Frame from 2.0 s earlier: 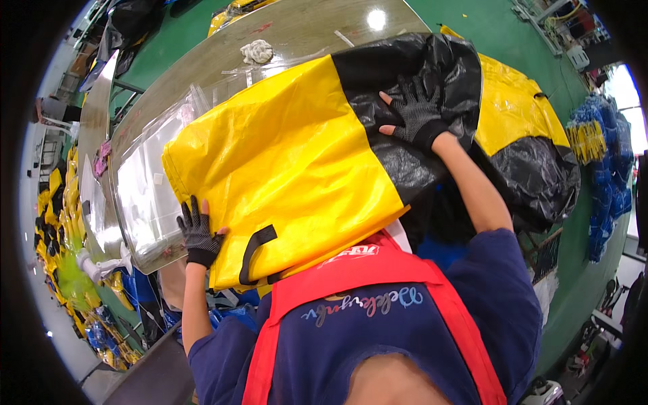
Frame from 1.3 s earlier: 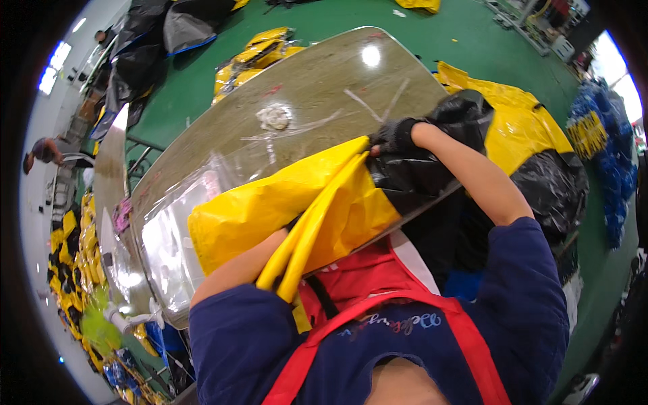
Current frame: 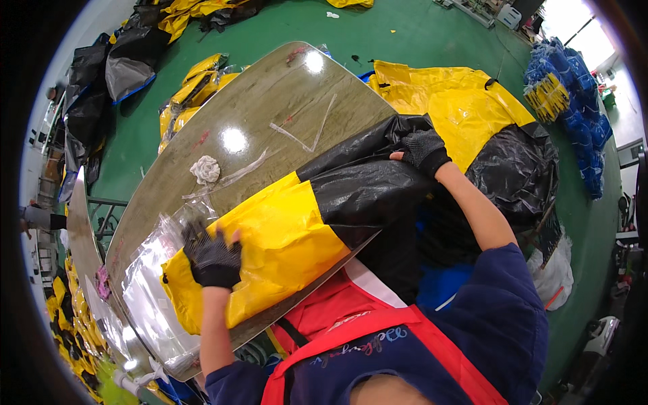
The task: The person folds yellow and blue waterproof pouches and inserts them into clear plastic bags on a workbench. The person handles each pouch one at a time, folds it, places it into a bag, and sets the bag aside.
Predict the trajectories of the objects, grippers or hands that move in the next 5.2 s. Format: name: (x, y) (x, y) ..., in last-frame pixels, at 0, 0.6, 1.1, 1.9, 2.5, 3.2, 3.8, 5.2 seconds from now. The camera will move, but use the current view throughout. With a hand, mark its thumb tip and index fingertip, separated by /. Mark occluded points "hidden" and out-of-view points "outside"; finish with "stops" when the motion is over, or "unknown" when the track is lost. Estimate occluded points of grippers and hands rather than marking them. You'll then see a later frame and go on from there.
yellow and black waterproof pouch: (299, 223) (271, 237) (248, 251) (274, 264) (310, 224) (334, 241) (316, 173) (274, 307)
clear plastic bag: (152, 299) (152, 299) (152, 299) (152, 299) (152, 299) (152, 299) (152, 299) (171, 300)
left hand: (233, 239)/(212, 220) (351, 194)/(338, 164) (283, 230)/(261, 201) (199, 325)/(198, 305) (352, 208)/(356, 172) (303, 186)/(314, 172) (201, 180)/(199, 182) (235, 301)/(225, 284)
right hand: (391, 157)/(401, 144) (358, 209)/(350, 186) (304, 262)/(288, 240) (276, 282)/(261, 261) (305, 290)/(296, 268) (383, 208)/(372, 203) (361, 177)/(354, 162) (238, 219)/(251, 215)

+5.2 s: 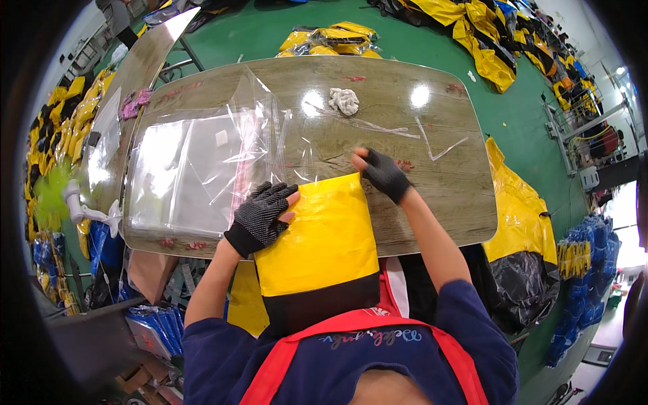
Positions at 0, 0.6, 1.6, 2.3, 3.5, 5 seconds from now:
yellow and black waterproof pouch: (318, 248) (320, 245) (319, 245) (313, 243) (345, 248) (353, 248)
clear plastic bag: (228, 162) (300, 137) (305, 143) (309, 155) (341, 200) (345, 218)
left hand: (292, 215)/(297, 194) (256, 206)/(241, 188) (274, 197)/(263, 184) (264, 218)/(261, 192) (301, 253)/(298, 232) (294, 238)/(300, 225)
right hand: (353, 156)/(358, 164) (365, 204)/(359, 190) (375, 183)/(372, 186) (378, 219)/(373, 210) (380, 281)/(388, 247) (399, 245)/(397, 239)

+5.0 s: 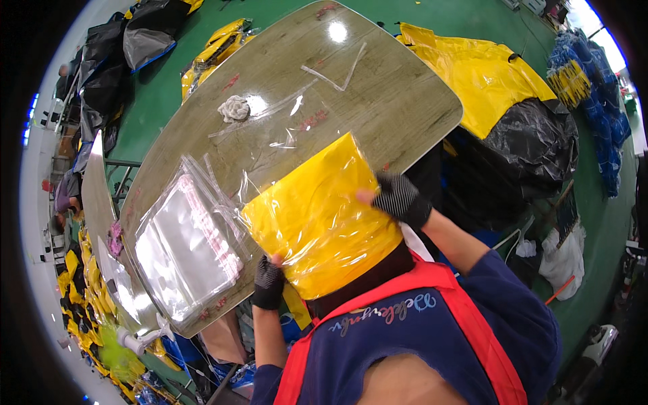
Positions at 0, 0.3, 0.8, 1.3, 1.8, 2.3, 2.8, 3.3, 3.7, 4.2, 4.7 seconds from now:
yellow and black waterproof pouch: (326, 223) (328, 227) (283, 213) (285, 179) (287, 180) (286, 78) (286, 88) (310, 144) (306, 152) (326, 201) (326, 208)
clear plastic bag: (312, 197) (318, 208) (257, 208) (274, 178) (274, 176) (277, 73) (277, 83) (312, 137) (306, 143) (317, 186) (315, 194)
left hand: (275, 249)/(277, 233) (273, 235)/(278, 224) (305, 234)/(307, 216) (333, 222)/(329, 214) (346, 223)/(356, 161) (345, 178)/(327, 155) (320, 161)/(296, 150) (298, 201)/(217, 139) (169, 187)/(193, 165) (185, 156)/(201, 146) (225, 155)/(238, 155)
right hand: (358, 195)/(360, 187) (359, 203)/(369, 194) (427, 259)/(374, 168) (348, 198)/(350, 166) (360, 199)/(360, 167) (372, 94)/(367, 72) (352, 113)/(351, 88) (390, 136)/(430, 46) (390, 83)/(369, 80) (309, 55)/(312, 68) (260, 159)/(262, 143)

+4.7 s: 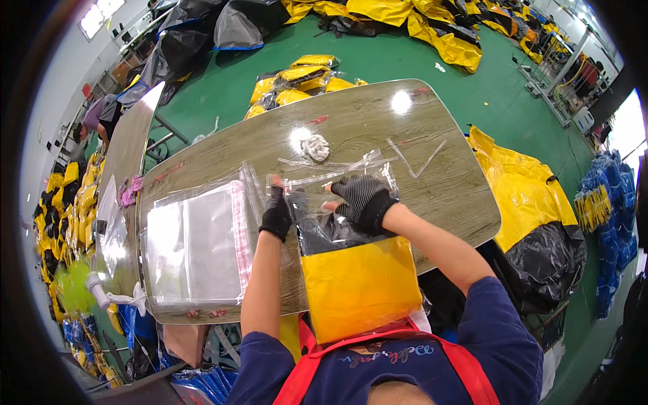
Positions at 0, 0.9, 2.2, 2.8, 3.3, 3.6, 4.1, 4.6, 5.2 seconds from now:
yellow and black waterproof pouch: (356, 271) (366, 279) (351, 280) (281, 229) (303, 78) stops
clear plastic bag: (352, 255) (363, 264) (350, 275) (280, 223) (303, 78) stops
yellow and black waterproof pouch: (526, 213) (526, 213) (526, 213) (518, 213) (534, 220) (527, 216) (522, 217) (454, 240) (357, 206)
left hand: (283, 184)/(294, 189) (290, 192)/(299, 192) (270, 237)/(288, 222) (263, 194)/(295, 194) (336, 184)/(348, 193) (329, 208)/(337, 211) (302, 214)/(312, 222) (383, 156)/(371, 161) (193, 203)/(185, 192)
right hand: (325, 207)/(328, 192) (297, 177)/(297, 176) (427, 224)/(419, 212) (476, 229)/(481, 223) (509, 217)/(509, 222) (484, 226)/(487, 228) (501, 190)/(498, 196) (301, 350)/(294, 339) (439, 177)/(448, 171)

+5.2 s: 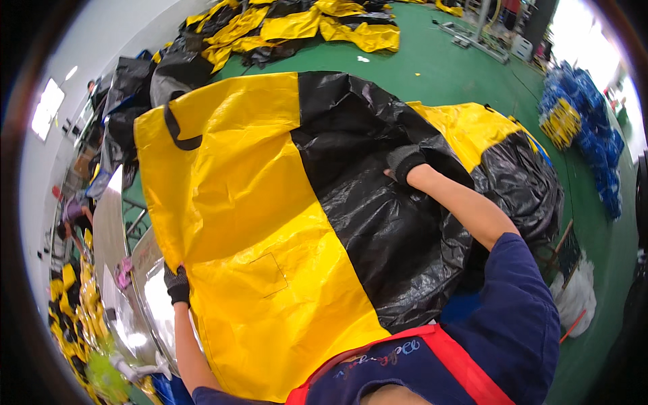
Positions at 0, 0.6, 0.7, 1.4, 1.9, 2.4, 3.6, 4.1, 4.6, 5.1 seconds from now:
yellow and black waterproof pouch: (309, 218) (298, 227) (314, 252) (329, 275) (335, 260) (323, 251) (346, 232) (342, 233) (289, 262) (282, 265)
left hand: (177, 264)/(168, 257) (333, 238)/(320, 203) (307, 238)/(294, 206) (242, 315)/(224, 284) (346, 303)/(342, 269) (349, 283)/(353, 254) (365, 255)/(347, 218) (394, 216)/(377, 187) (295, 247)/(293, 221) (279, 274)/(269, 252)
right hand: (378, 162)/(387, 153) (354, 163)/(334, 139) (418, 235)/(394, 233) (417, 190)/(417, 158) (415, 288)/(403, 275) (354, 205)/(367, 195) (419, 188)/(426, 176) (439, 190)/(452, 182) (342, 261)/(326, 253) (308, 271)/(297, 242)

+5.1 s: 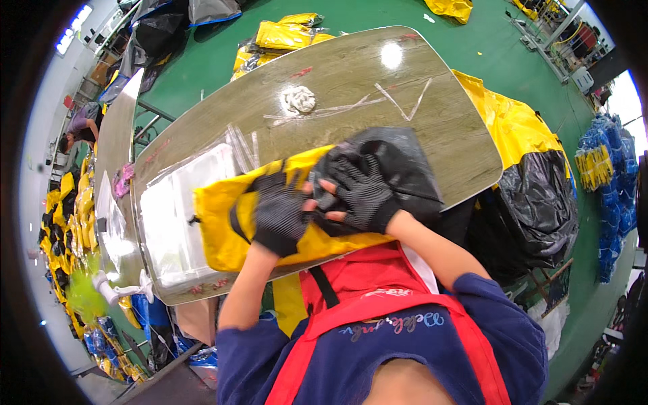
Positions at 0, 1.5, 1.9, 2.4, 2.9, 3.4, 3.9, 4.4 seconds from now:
yellow and black waterproof pouch: (316, 200) (397, 202) (394, 225) (405, 140) (406, 142) (401, 156) (356, 177) (316, 258)
clear plastic bag: (180, 218) (180, 218) (180, 218) (180, 218) (191, 227) (196, 220) (195, 224) (207, 217)
left hand: (300, 208)/(295, 182) (411, 167)/(422, 143) (378, 156)/(391, 163) (321, 113)/(310, 113) (231, 207)/(215, 191) (306, 202)/(290, 179) (272, 197)/(270, 182) (284, 234)/(280, 211)
right hand: (335, 213)/(330, 178) (424, 210)/(428, 179) (447, 204)/(440, 191) (434, 164)/(432, 153) (443, 161)/(437, 150) (446, 171)/(436, 157) (403, 169)/(393, 158) (305, 169)/(316, 168)

